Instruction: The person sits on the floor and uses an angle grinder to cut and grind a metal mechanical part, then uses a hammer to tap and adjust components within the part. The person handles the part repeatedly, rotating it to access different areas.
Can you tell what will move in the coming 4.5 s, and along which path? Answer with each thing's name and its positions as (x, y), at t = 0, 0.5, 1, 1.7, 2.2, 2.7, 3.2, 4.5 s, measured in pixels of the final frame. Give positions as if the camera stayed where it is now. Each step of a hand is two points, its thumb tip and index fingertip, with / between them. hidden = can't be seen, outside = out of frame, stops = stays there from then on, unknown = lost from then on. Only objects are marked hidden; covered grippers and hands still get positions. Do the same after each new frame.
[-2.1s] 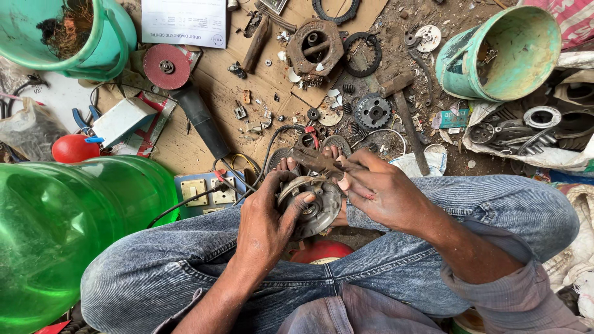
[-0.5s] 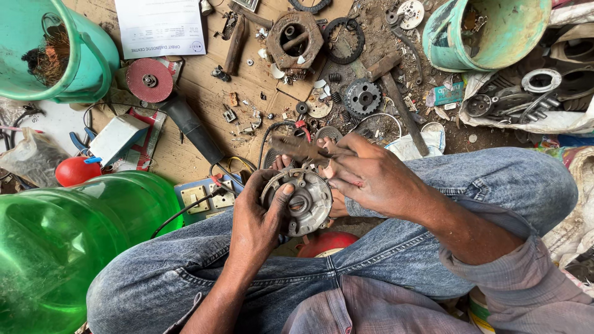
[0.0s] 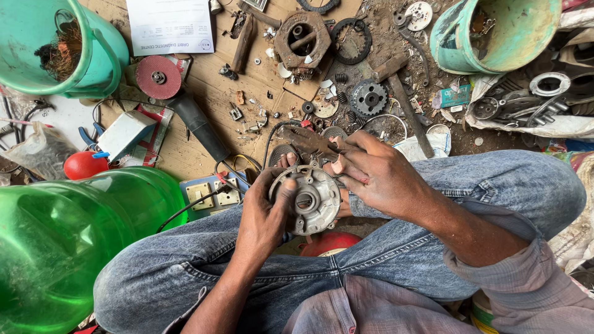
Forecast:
round grey metal housing: (306, 199) (308, 200) (307, 199) (306, 199) (300, 194) (233, 178) (236, 180) (240, 198)
rusty pliers with red handles: (327, 151) (321, 156) (325, 152) (326, 145) (332, 135) (322, 156) (316, 163) (320, 163)
left hand: (291, 179)/(290, 176) (270, 174)/(291, 168) (274, 174)/(287, 173) (274, 173)/(286, 173) (267, 171)/(277, 169) (175, 171)/(218, 153) (183, 172)/(225, 160) (249, 267)/(227, 159)
right hand: (341, 180)/(334, 150) (341, 179)/(345, 173) (342, 179)/(334, 151) (341, 182)/(336, 157) (344, 169)/(342, 152) (338, 183)/(336, 163) stops

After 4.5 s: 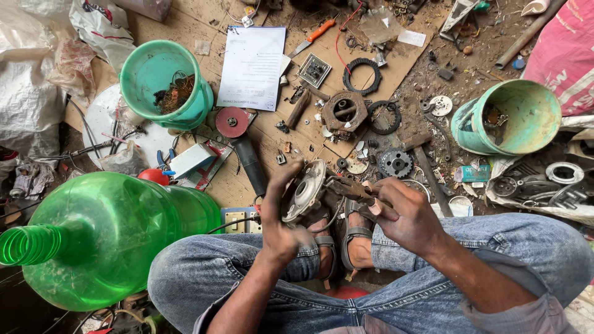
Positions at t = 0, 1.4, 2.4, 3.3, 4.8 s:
round grey metal housing: (305, 191) (315, 203) (297, 192) (299, 191) (305, 190)
left hand: (306, 238)/(297, 166) (292, 181)/(303, 177) (274, 168)/(281, 175) (268, 168)/(287, 182) (276, 172)/(287, 172)
right hand: (371, 210)/(373, 196) (378, 201)/(383, 179) (366, 218)/(372, 203) (364, 221)/(362, 207) (361, 210)/(366, 192)

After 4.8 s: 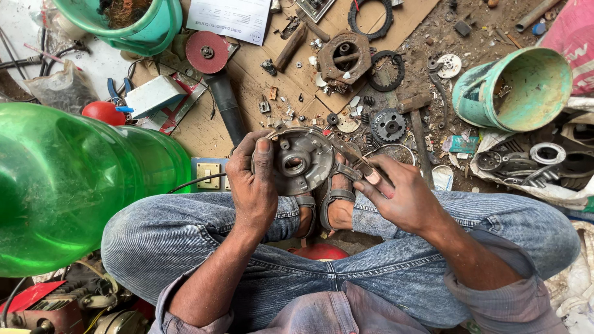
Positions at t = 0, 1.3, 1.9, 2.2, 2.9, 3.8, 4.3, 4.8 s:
round grey metal housing: (299, 162) (300, 170) (310, 169) (309, 171) (315, 176) (303, 168) (305, 169) (308, 170)
rusty pliers with red handles: (362, 165) (355, 174) (358, 162) (363, 164) (369, 162) (366, 162) (371, 156) (368, 164)
left hand: (266, 140)/(277, 138) (267, 136)/(301, 135) (288, 155)/(310, 158) (288, 143)/(309, 161) (292, 145)/(308, 149) (277, 139)/(291, 152) (276, 140)/(298, 147) (284, 147)/(291, 163)
right hand: (356, 186)/(363, 166) (366, 184)/(371, 165) (363, 178)/(369, 158) (373, 176)/(378, 158) (378, 176)/(389, 154) (368, 187)/(373, 174) (370, 189)/(365, 168) (367, 196)/(361, 174)

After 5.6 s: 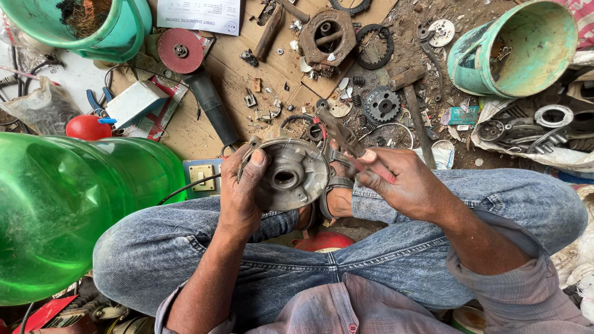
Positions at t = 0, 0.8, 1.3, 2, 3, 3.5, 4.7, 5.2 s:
round grey metal housing: (289, 175) (286, 177) (287, 172) (276, 164) (289, 158) (286, 156) (294, 165) (293, 189)
rusty pliers with red handles: (353, 146) (349, 167) (351, 145) (336, 138) (346, 140) (339, 141) (344, 152) (347, 160)
left hand: (261, 156)/(275, 162) (258, 156)/(276, 157) (259, 155)/(262, 140) (257, 154)/(244, 140) (281, 161)/(271, 138) (279, 169)/(270, 139) (320, 214)/(289, 130) (261, 132)/(307, 147)
right hand: (358, 178)/(355, 163) (354, 180)/(354, 179) (364, 187)/(347, 167) (352, 178)/(337, 168) (355, 166)/(355, 137) (352, 166)/(348, 145) (358, 162)/(362, 139) (362, 163)/(365, 144)

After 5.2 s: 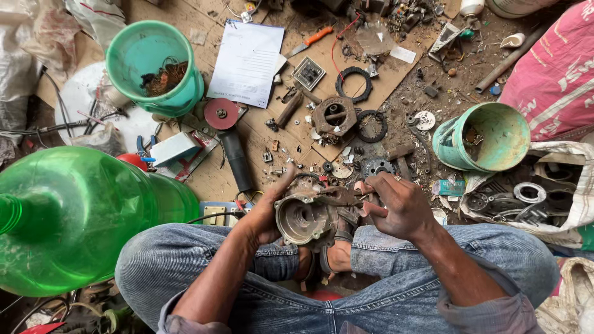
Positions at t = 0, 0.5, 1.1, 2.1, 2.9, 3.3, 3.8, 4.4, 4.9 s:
round grey metal housing: (305, 218) (306, 195) (307, 197) (307, 187) (302, 189) (303, 192) (305, 196) (301, 202) (305, 194)
rusty pliers with red handles: (353, 198) (353, 182) (352, 188) (367, 173) (361, 180) (360, 181) (360, 190) (360, 197) (363, 196)
left hand: (287, 166)/(320, 185) (297, 190)/(296, 153) (326, 231)/(300, 162) (321, 223)/(300, 151) (262, 171)/(307, 176) (262, 171)/(304, 172) (265, 170)/(310, 180) (268, 173)/(301, 184) (276, 166)/(304, 176)
right hand: (365, 201)/(368, 185) (359, 198)/(362, 184) (358, 201)/(363, 190) (365, 201)/(364, 191) (361, 209)/(357, 191) (360, 209)/(355, 190) (361, 217)/(354, 194) (368, 225)/(356, 196) (358, 213)/(362, 194)

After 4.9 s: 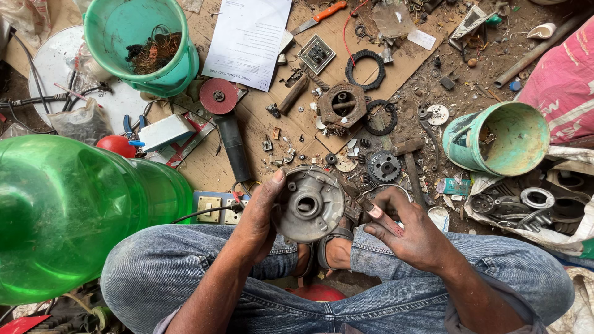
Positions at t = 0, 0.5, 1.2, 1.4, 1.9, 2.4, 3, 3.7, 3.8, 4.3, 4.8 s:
round grey metal housing: (308, 205) (305, 201) (302, 198) (296, 194) (303, 206) (299, 198) (300, 208) (300, 202) (301, 201) (298, 200) (292, 204)
rusty pliers with red handles: (369, 208) (358, 206) (361, 203) (357, 202) (360, 206) (365, 205) (356, 208) (358, 204) (359, 202) (354, 199) (355, 197)
left hand: (278, 174)/(307, 183) (286, 168)/(293, 182) (286, 164)/(294, 175) (294, 178)/(284, 166) (316, 235)/(287, 187) (301, 211)/(291, 176) (284, 168)/(305, 185) (278, 168)/(293, 177) (281, 167)/(294, 179) (276, 166)/(289, 180) (264, 171)/(280, 184)
right hand: (363, 227)/(369, 205) (356, 224)/(355, 205) (361, 222)/(359, 202) (357, 224)/(354, 191) (369, 219)/(370, 199) (373, 216)/(372, 197) (362, 219)/(361, 200) (359, 222)/(360, 196) (361, 224)/(361, 196) (358, 222)/(363, 211) (357, 226)/(355, 214)

